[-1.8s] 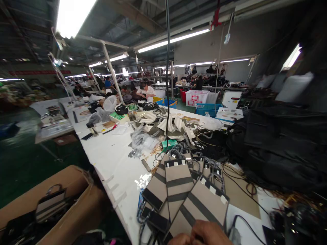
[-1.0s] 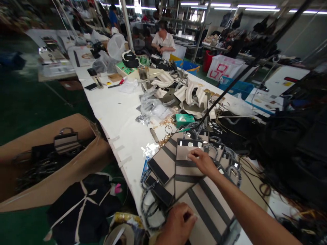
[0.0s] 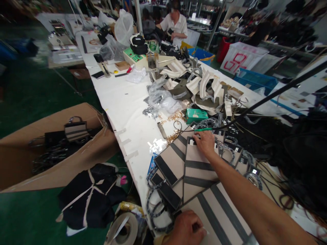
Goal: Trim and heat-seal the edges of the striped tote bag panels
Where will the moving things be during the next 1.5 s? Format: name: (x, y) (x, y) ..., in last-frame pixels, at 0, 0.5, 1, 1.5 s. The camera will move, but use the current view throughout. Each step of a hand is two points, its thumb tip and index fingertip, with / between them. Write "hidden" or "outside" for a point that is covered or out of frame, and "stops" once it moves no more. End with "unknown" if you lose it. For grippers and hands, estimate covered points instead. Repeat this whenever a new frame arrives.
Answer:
right hand: (195, 135)/(196, 135) (203, 143)/(215, 133) (213, 139)/(218, 135) (212, 147)/(222, 140)

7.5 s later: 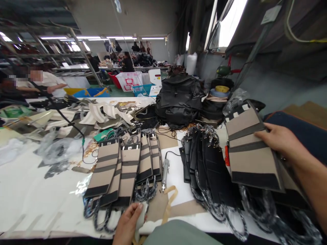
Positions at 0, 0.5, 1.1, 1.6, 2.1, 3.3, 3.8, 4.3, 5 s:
beige masking tape strip: (141, 218) (131, 214) (133, 205) (127, 205) (120, 183) (127, 183) (125, 187) (125, 181) (130, 186)
left hand: (144, 204)/(143, 209) (131, 199)/(131, 211) (135, 208)/(137, 197) (132, 205)/(136, 196) (120, 181)/(123, 185) (128, 184)/(129, 184) (128, 185)/(128, 189) (125, 183)/(126, 187) (131, 181)/(131, 185)
right hand: (253, 131)/(252, 129) (188, 166)/(190, 162) (132, 204)/(134, 206) (134, 196)/(134, 199) (128, 170)/(130, 172) (135, 145)/(139, 145) (126, 182)/(127, 183) (127, 174)/(128, 177) (128, 150)/(130, 151)

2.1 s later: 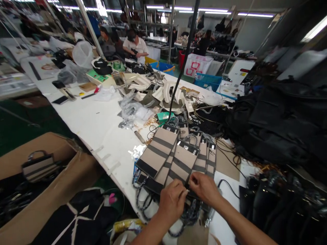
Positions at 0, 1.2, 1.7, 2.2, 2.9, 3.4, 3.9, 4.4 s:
beige masking tape strip: (184, 193) (182, 188) (185, 198) (184, 189) (180, 190) (178, 190) (179, 200) (185, 195)
left hand: (186, 192)/(187, 197) (183, 191)/(183, 190) (188, 198)/(186, 202) (185, 192)/(184, 197) (183, 185)/(181, 188) (182, 182)/(179, 187) (180, 185)/(178, 196) (187, 197)/(186, 193)
right hand: (193, 180)/(193, 184) (201, 149)/(202, 150) (190, 196)/(190, 198) (189, 183)/(188, 186) (187, 146)/(187, 147) (190, 144)/(190, 143) (182, 190)/(181, 189) (188, 192)/(189, 194)

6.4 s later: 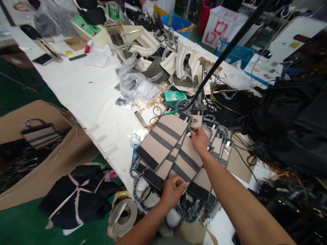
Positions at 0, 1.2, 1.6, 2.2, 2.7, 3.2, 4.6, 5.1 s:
beige masking tape strip: (185, 187) (179, 221) outside outside outside outside hidden outside
beige and gray striped tote bag panel: (188, 160) (184, 166) (190, 180) outside outside hidden hidden hidden
left hand: (187, 184)/(184, 187) (185, 215)/(177, 216) outside outside outside outside unknown
right hand: (193, 132)/(194, 131) (202, 164)/(205, 166) (228, 177)/(223, 173) outside unknown

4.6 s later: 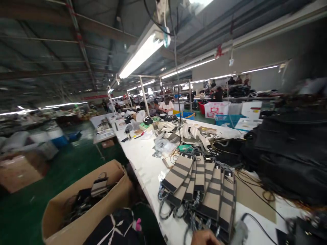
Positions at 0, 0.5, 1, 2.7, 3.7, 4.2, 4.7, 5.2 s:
beige masking tape strip: hidden outside outside (170, 208) (188, 187) (184, 186) (181, 186) (183, 180)

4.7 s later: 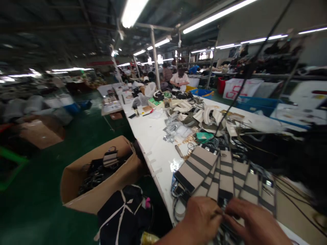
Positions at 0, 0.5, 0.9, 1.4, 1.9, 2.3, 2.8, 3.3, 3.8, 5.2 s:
beige masking tape strip: (217, 214) (217, 201) (201, 189) (201, 187) (200, 190) (200, 192) (200, 193) (200, 192) (200, 192) hidden
left hand: (221, 221)/(222, 220) (216, 200)/(218, 205) (206, 178)/(205, 182) (205, 177)/(203, 180) (206, 180)/(204, 181) (207, 182)/(204, 185) stops
right hand: (228, 216)/(229, 222) (225, 185)/(226, 190) (216, 149)/(217, 153) (216, 151)/(218, 151) (214, 159)/(214, 159) (207, 179)/(206, 180) (209, 154)/(209, 157) (207, 146)/(207, 148) (207, 146)/(207, 145) unknown

